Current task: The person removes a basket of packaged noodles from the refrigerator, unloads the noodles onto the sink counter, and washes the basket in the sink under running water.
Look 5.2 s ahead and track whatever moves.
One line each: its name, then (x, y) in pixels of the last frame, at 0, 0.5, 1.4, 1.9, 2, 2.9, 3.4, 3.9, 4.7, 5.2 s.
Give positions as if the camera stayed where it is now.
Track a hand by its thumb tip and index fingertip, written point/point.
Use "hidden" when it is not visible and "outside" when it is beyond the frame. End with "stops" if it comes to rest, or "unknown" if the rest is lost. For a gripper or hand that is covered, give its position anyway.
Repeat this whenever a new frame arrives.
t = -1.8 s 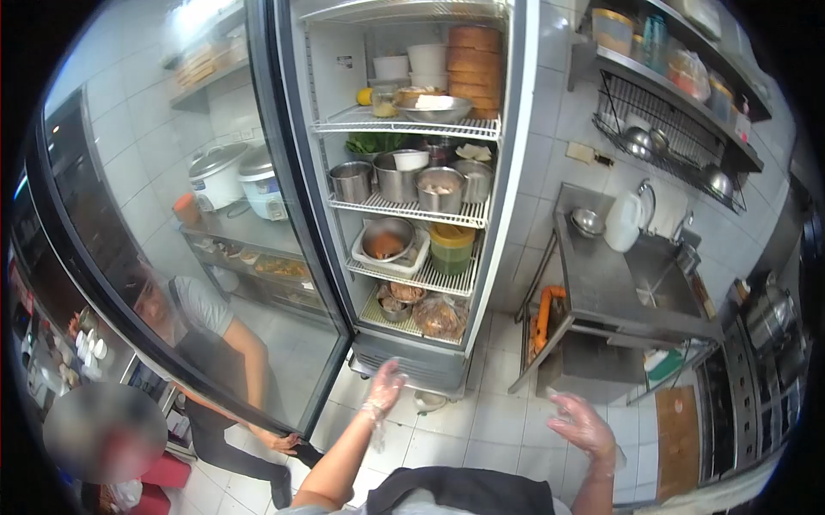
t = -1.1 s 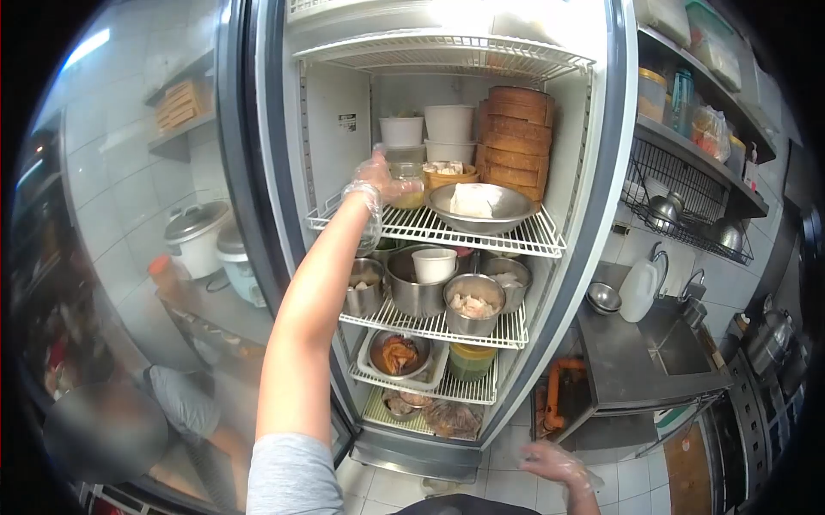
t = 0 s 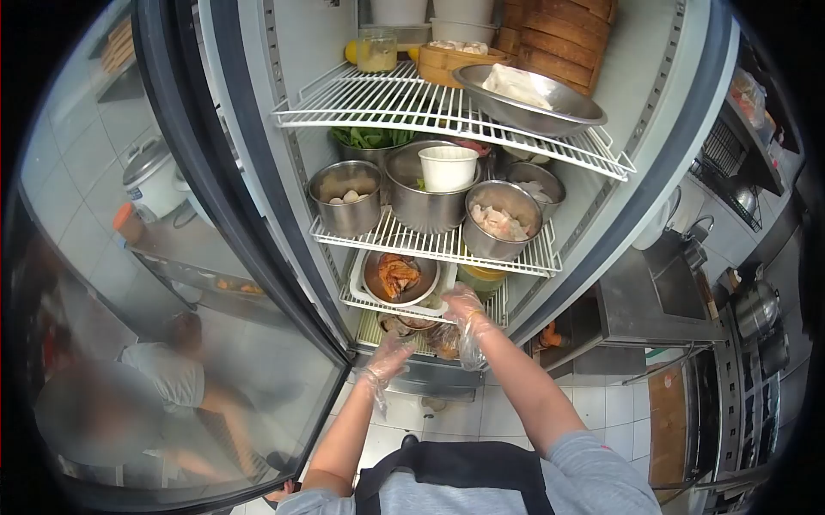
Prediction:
white rectangular perforated basket: hidden hidden hidden hidden hidden (376, 294) (376, 294) (376, 294) (390, 252) (400, 265)
stacked white colander baskets: (405, 286) (406, 291) (404, 311) (408, 341) (395, 288) (392, 63) (356, 70) stops
steel bowl with orange food: (400, 276) (389, 276) (388, 296) (353, 316) (327, 213) (367, 8) (355, 11) stops
left hand: (416, 346)/(393, 333) (370, 298)/(353, 294) (357, 322)/(340, 306) (295, 420)/(289, 398) (192, 351)/(204, 280) (288, 21)/(335, 30) (457, 75)/(296, 30) (371, 189)/(288, 159) (379, 223)/(383, 219) (370, 208)/(376, 206)
right hand: (438, 301)/(442, 290) (444, 300)/(455, 288) (444, 319)/(445, 293) (537, 364)/(498, 320) (593, 334)/(547, 297) (445, 68)/(415, 48) (406, 242)/(388, 210) (545, 416)/(543, 417) (555, 452)/(552, 456) (550, 453)/(548, 456)

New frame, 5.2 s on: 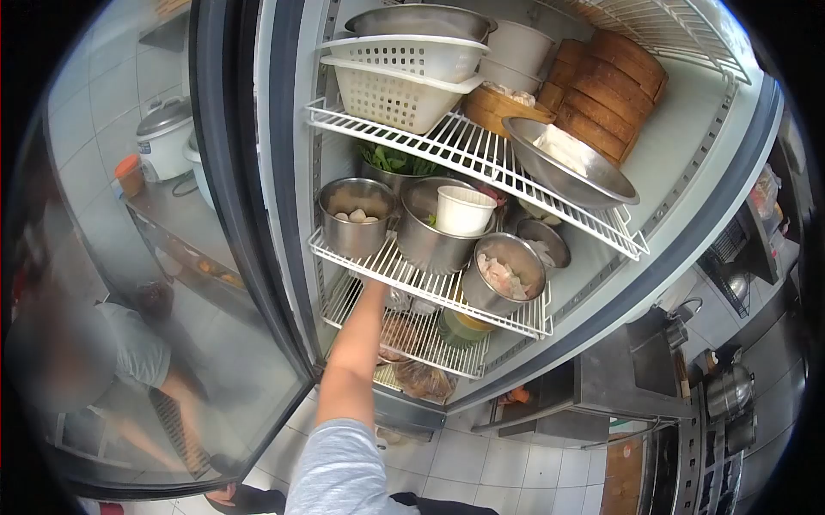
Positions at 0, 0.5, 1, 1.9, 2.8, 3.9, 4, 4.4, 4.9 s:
white rectangular perforated basket: (391, 296) (363, 323) (356, 326) (353, 347) (344, 357) (369, 421) (380, 422) (420, 434) (480, 463)
white paper bowl of noodles: hidden (363, 324) (359, 325) (448, 347) (429, 338) (380, 309) stops
packet of yellow noodles: hidden (353, 283) (352, 277) (345, 291) (336, 301) (381, 361) (397, 365) (447, 376) (513, 410)
left hand: (373, 231)/(378, 231) (360, 340)/(356, 352) (353, 344)/(356, 340) (342, 387)/(346, 382) (328, 407)/(340, 393) (330, 465)/(344, 455) (338, 465)/(352, 454) (376, 470)/(389, 457) (445, 500)/(453, 484)
right hand: (502, 506)/(499, 508) (489, 454)/(488, 449) (391, 324)/(392, 311) (472, 365)/(473, 354) (444, 356)/(447, 352) (388, 455)/(387, 450) (384, 451)/(386, 448) (407, 435)/(403, 425) (509, 468)/(502, 458)

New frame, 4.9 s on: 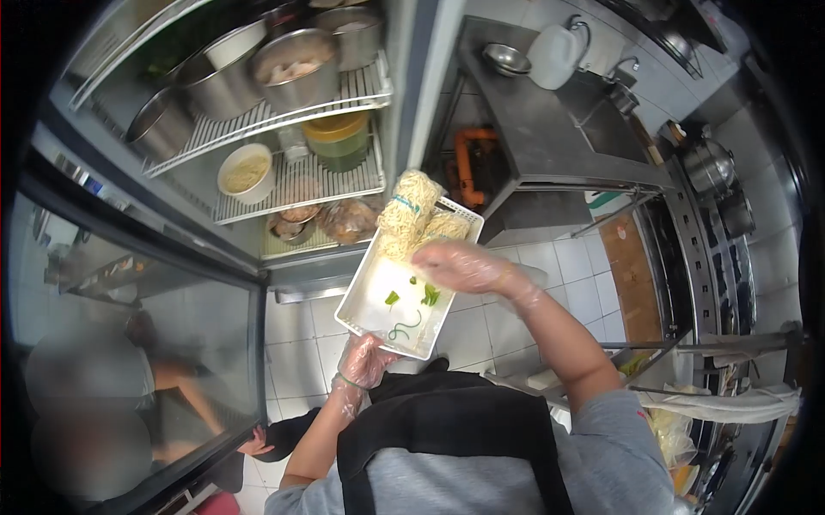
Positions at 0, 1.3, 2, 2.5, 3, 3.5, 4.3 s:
white rectangular perforated basket: (409, 279) (592, 190) (546, 146) (558, 138) (552, 145) (558, 148) (560, 150)
packet of yellow noodles: (410, 202) (616, 144) (553, 103) (546, 85) (547, 74) (552, 90) (547, 87)
packet of yellow noodles: hidden hidden hidden hidden (566, 123) (570, 125) (562, 96)
left hand: (379, 339)/(389, 316) (564, 205)/(570, 205) (532, 156)/(531, 159) (553, 153)/(536, 151) (572, 184)/(545, 169) (586, 176)/(549, 188) (584, 180)/(547, 194)
right hand: (428, 272)/(416, 263) (635, 380)/(643, 373) (564, 116)/(554, 92) (551, 96)/(540, 72) (546, 78)/(536, 68) (534, 84)/(523, 64) (560, 91)/(541, 91)

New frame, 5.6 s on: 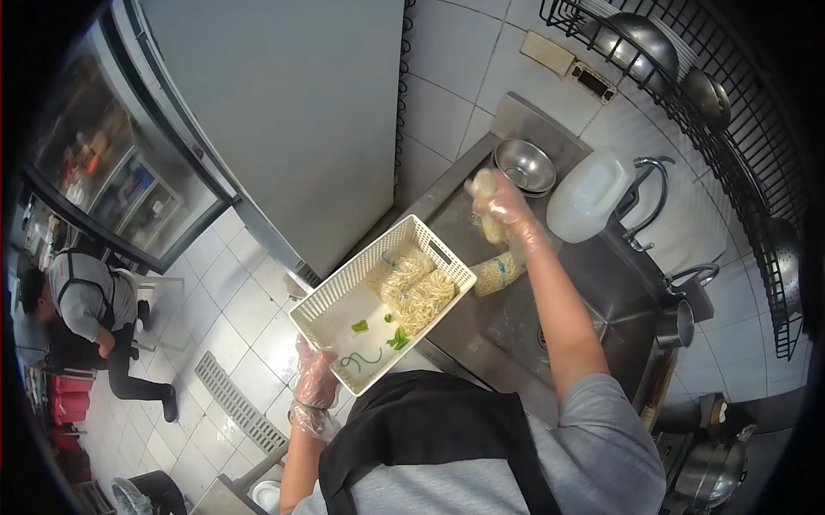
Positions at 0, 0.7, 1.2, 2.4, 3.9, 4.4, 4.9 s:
white rectangular perforated basket: (382, 304) (395, 293) (396, 299) (389, 282) (343, 265) (373, 256) (495, 288)
packet of yellow noodles: (405, 274) (405, 267) (454, 216) hidden (464, 246) stops
packet of yellow noodles: (427, 299) (426, 306) (437, 296) (485, 218) (513, 253) stops
curved chrome faucet: (660, 180) (660, 180) (660, 180) (660, 180) (660, 180) (666, 178) (676, 238)
left hand: (329, 351)/(307, 325) (359, 348)/(320, 324) (351, 343)/(324, 314) (335, 328)/(302, 293) (285, 331)/(282, 305) (304, 328)/(301, 298) (412, 330)/(415, 296)
right hand: (477, 205)/(481, 176) (404, 277)/(409, 243) (471, 221)/(461, 212) (496, 225)/(477, 187) (639, 252)/(639, 251) (669, 185)/(665, 170) (696, 246)/(685, 229)

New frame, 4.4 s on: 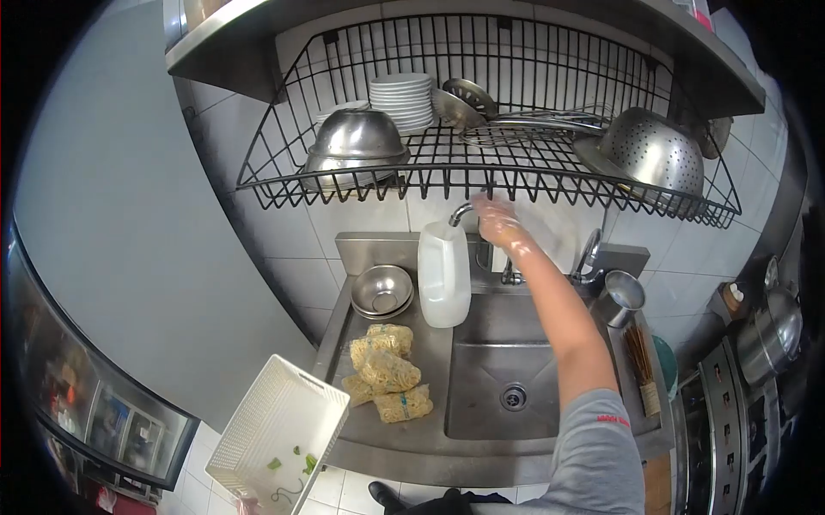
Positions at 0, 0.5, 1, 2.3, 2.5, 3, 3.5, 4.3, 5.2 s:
white rectangular perforated basket: (278, 435) (367, 421) (469, 369) (494, 388) (496, 388) (492, 390) (497, 389) (512, 385) (508, 393)
curved chrome faucet: (485, 210) (521, 255) (521, 244) stops
left hand: (250, 498)/(249, 479) (308, 479)/(309, 454) (431, 392)/(412, 377) (468, 416)/(463, 407) (469, 416)/(463, 410) (465, 419)/(462, 410) (469, 411)/(465, 402) (410, 443)/(415, 442) (429, 450)/(437, 439)
right hand: (487, 216)/(477, 204) (545, 245)/(520, 242) (535, 380)/(538, 360) (485, 446)/(492, 435) (487, 447)/(493, 436) (493, 442)/(497, 432) (543, 350)/(546, 340) (547, 388)/(554, 380) (520, 413)/(522, 404)

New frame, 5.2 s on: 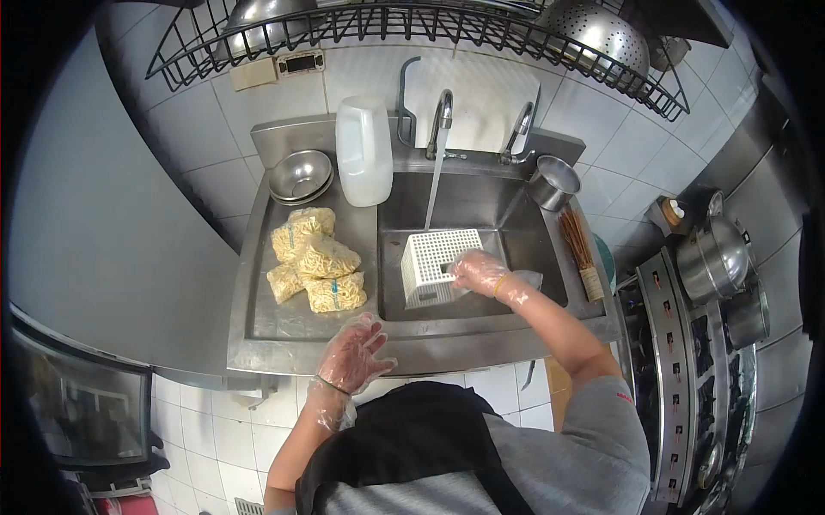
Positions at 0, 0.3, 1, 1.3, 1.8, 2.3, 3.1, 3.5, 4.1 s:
white rectangular perforated basket: (441, 265) (429, 267) (419, 258) (421, 260) (454, 246) (442, 220) (445, 222) (459, 247) (409, 299)
left hand: (363, 330)/(370, 318) (344, 336)/(353, 322) (325, 343)/(333, 339) (328, 344)/(335, 340) (336, 344)/(343, 338) (328, 353)/(334, 346) (323, 358)/(333, 348) (316, 347)/(331, 338) (300, 384)/(300, 379)
right hand: (456, 286)/(457, 277) (446, 248)/(445, 243) (436, 228)/(434, 223) (436, 234)/(437, 227) (483, 251)/(488, 253) (447, 222)/(451, 223) (470, 210)/(467, 214) (477, 259)/(491, 259) (424, 320)/(429, 292)

